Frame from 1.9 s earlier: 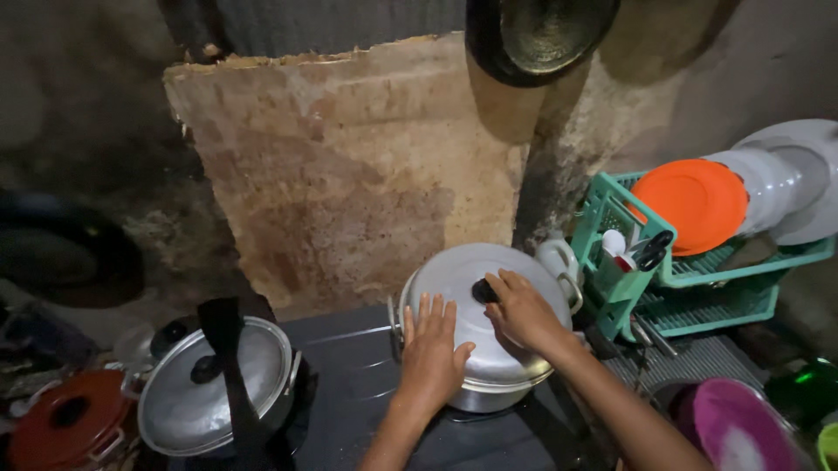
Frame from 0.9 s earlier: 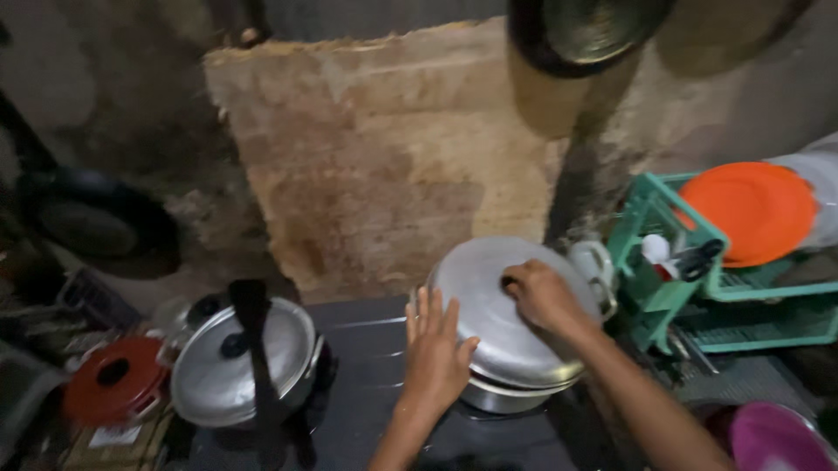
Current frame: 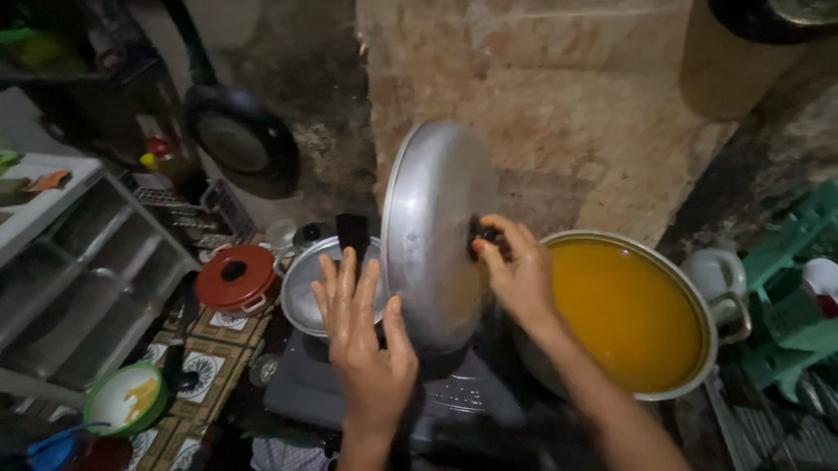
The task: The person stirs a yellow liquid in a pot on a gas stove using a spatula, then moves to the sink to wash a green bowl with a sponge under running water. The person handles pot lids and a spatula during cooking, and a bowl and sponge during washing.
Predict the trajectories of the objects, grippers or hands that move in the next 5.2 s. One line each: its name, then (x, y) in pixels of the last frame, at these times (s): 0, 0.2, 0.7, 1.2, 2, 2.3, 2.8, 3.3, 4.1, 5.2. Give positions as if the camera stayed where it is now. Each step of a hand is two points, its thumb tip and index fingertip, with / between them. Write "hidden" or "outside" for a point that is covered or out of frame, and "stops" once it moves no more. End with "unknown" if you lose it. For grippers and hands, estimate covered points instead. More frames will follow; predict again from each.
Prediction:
large aluminium lid with black knob: (441, 235) (420, 281) (428, 311) (429, 314) (438, 317) (442, 318) (442, 318) (442, 318) (442, 318) (410, 292)
black spatula: (354, 255) (354, 255) (354, 255) (355, 279) (397, 248) (465, 244) (611, 296) (587, 296) (561, 298) (583, 301)
small aluminium lid with black knob: (318, 284) (318, 284) (318, 284) (318, 284) (318, 284) (318, 284) (318, 284) (332, 280) (334, 274) (328, 267)
left hand: (393, 300)/(373, 262) (378, 305)/(372, 275) (379, 315)/(376, 290) (380, 334)/(347, 303) (410, 334)/(373, 289) (464, 342)/(424, 289) (542, 358)/(533, 323) (352, 271)/(350, 259) (339, 270)/(342, 261) (436, 283)/(439, 275)
right hand: (479, 244)/(484, 223) (452, 276)/(457, 259) (451, 299)/(456, 288) (448, 302)/(454, 290) (443, 311)/(453, 294) (486, 304)/(473, 287) (595, 349)/(590, 339) (596, 352)/(585, 336) (570, 351)/(563, 338) (591, 360)/(587, 340)

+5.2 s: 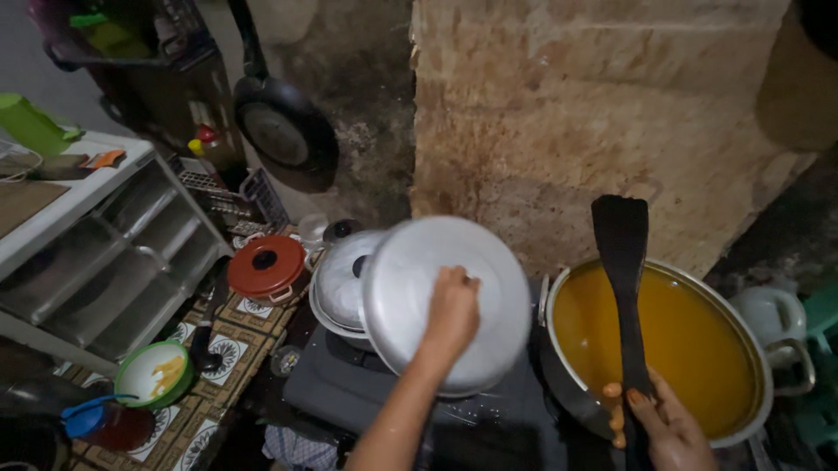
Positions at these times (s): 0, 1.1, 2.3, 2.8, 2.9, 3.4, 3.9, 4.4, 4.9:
large aluminium lid with black knob: (446, 301) (370, 276) (420, 305) (437, 312) (440, 314) (454, 322) (466, 329) (464, 324) (376, 265)
black spatula: (628, 327) (631, 338) (639, 363) (648, 366) (650, 366) (657, 369) (649, 371) (653, 371) (639, 361)
left hand: (472, 293)/(476, 285) (376, 260)/(375, 244) (460, 313)/(466, 303) (482, 308)/(483, 306) (483, 310)/(483, 306) (502, 317)/(496, 314) (500, 324)/(500, 319) (493, 320)/(495, 317) (385, 249)/(387, 236)
right hand: (633, 392)/(628, 369) (649, 381)/(642, 367) (654, 396)/(639, 365) (667, 399)/(652, 378) (669, 400)/(655, 377) (676, 402)/(663, 377) (668, 402)/(650, 378) (674, 410)/(657, 387) (664, 391)/(646, 381)

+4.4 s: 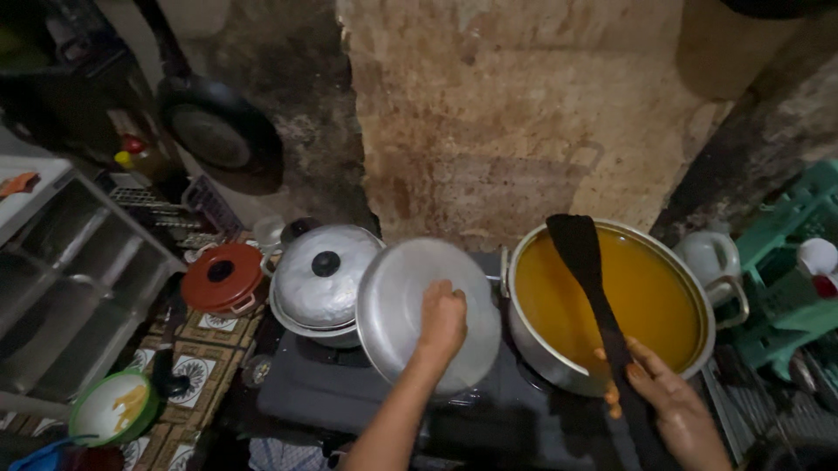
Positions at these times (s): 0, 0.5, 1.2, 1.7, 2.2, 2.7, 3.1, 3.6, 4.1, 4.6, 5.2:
large aluminium lid with black knob: (427, 315) (329, 268) (330, 277) (327, 270) stops
black spatula: (609, 334) (596, 325) (592, 320) (594, 326) (606, 335) (614, 306) (657, 310) (696, 304) (682, 314) (694, 369) (611, 332)
left hand: (456, 307)/(457, 303) (336, 251)/(337, 237) (341, 256)/(331, 241) (354, 248)/(346, 231) (555, 324)/(550, 308) (626, 319)/(633, 315) (663, 326)/(670, 327) (601, 322)/(578, 280) (537, 306)/(508, 263) (538, 311)/(512, 266) (540, 317)/(514, 269)
right hand: (630, 368)/(614, 347) (621, 351)/(605, 343) (617, 352)/(606, 339) (620, 352)/(617, 334) (629, 373)/(624, 339) (706, 400)/(684, 350) (681, 406)/(665, 356) (708, 329)/(708, 309) (681, 315)/(680, 305) (695, 362)/(687, 358) (605, 339)/(606, 325)

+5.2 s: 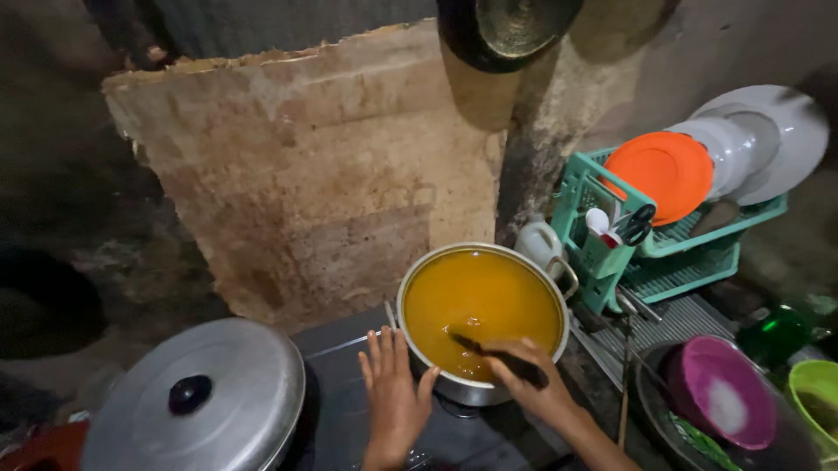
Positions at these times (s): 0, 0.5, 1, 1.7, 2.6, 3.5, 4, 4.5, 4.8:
black spatula: (495, 355) (528, 339) (539, 368) (512, 337) (529, 361) (542, 328) (555, 363) (489, 351) (511, 325)
left hand: (434, 367)/(396, 332) (394, 368)/(355, 339) (391, 385)/(357, 355) (406, 410)/(366, 377) (378, 436)/(365, 378) stops
right hand: (492, 363)/(489, 350) (519, 339)/(519, 327) (527, 371)/(525, 352) (504, 341)/(500, 333) (522, 362)/(522, 352) (530, 329)/(534, 317) (540, 367)/(539, 358) (481, 358)/(479, 341) (500, 329)/(501, 316)

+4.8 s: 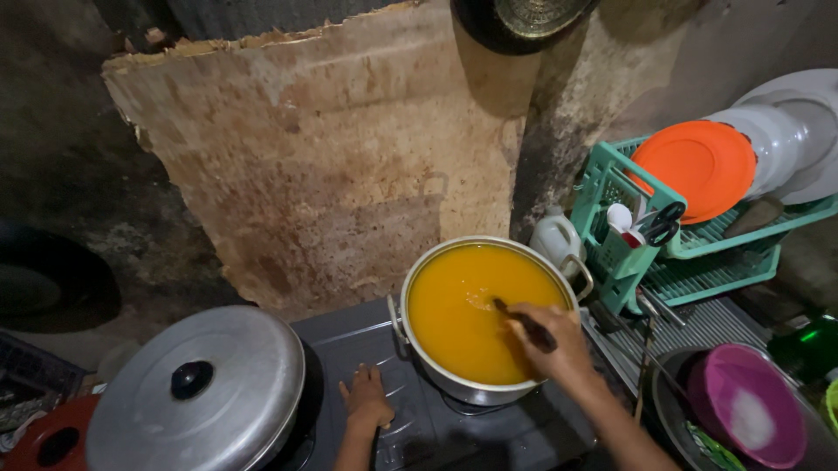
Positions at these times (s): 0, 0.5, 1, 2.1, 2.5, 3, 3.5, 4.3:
black spatula: (522, 322) (595, 333) (572, 362) (545, 323) (599, 339) (581, 370) (506, 373) (548, 324)
right hand: (510, 326)/(512, 312) (581, 334)/(581, 323) (558, 365)/(556, 355) (534, 325)/(533, 311) (582, 338)/(581, 329) (563, 372)/(562, 363) (490, 376)/(490, 362) (535, 323)/(539, 314)

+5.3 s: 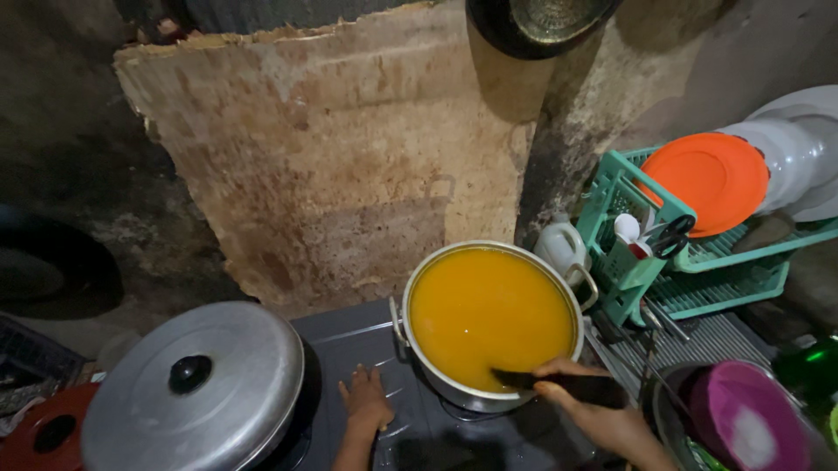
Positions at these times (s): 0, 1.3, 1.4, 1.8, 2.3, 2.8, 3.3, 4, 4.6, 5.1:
black spatula: (557, 385) (599, 347) (605, 351) (592, 379) (525, 380) (517, 333) (598, 343) (545, 376) (535, 338) (587, 353)
right hand: (542, 386)/(539, 378) (583, 344)/(583, 334) (589, 347)/(587, 339) (571, 377)/(570, 367) (514, 381)/(511, 372) (507, 336)/(511, 321) (578, 341)/(581, 336) (535, 378)/(532, 371) (525, 337)/(528, 324) (568, 353)/(572, 340)

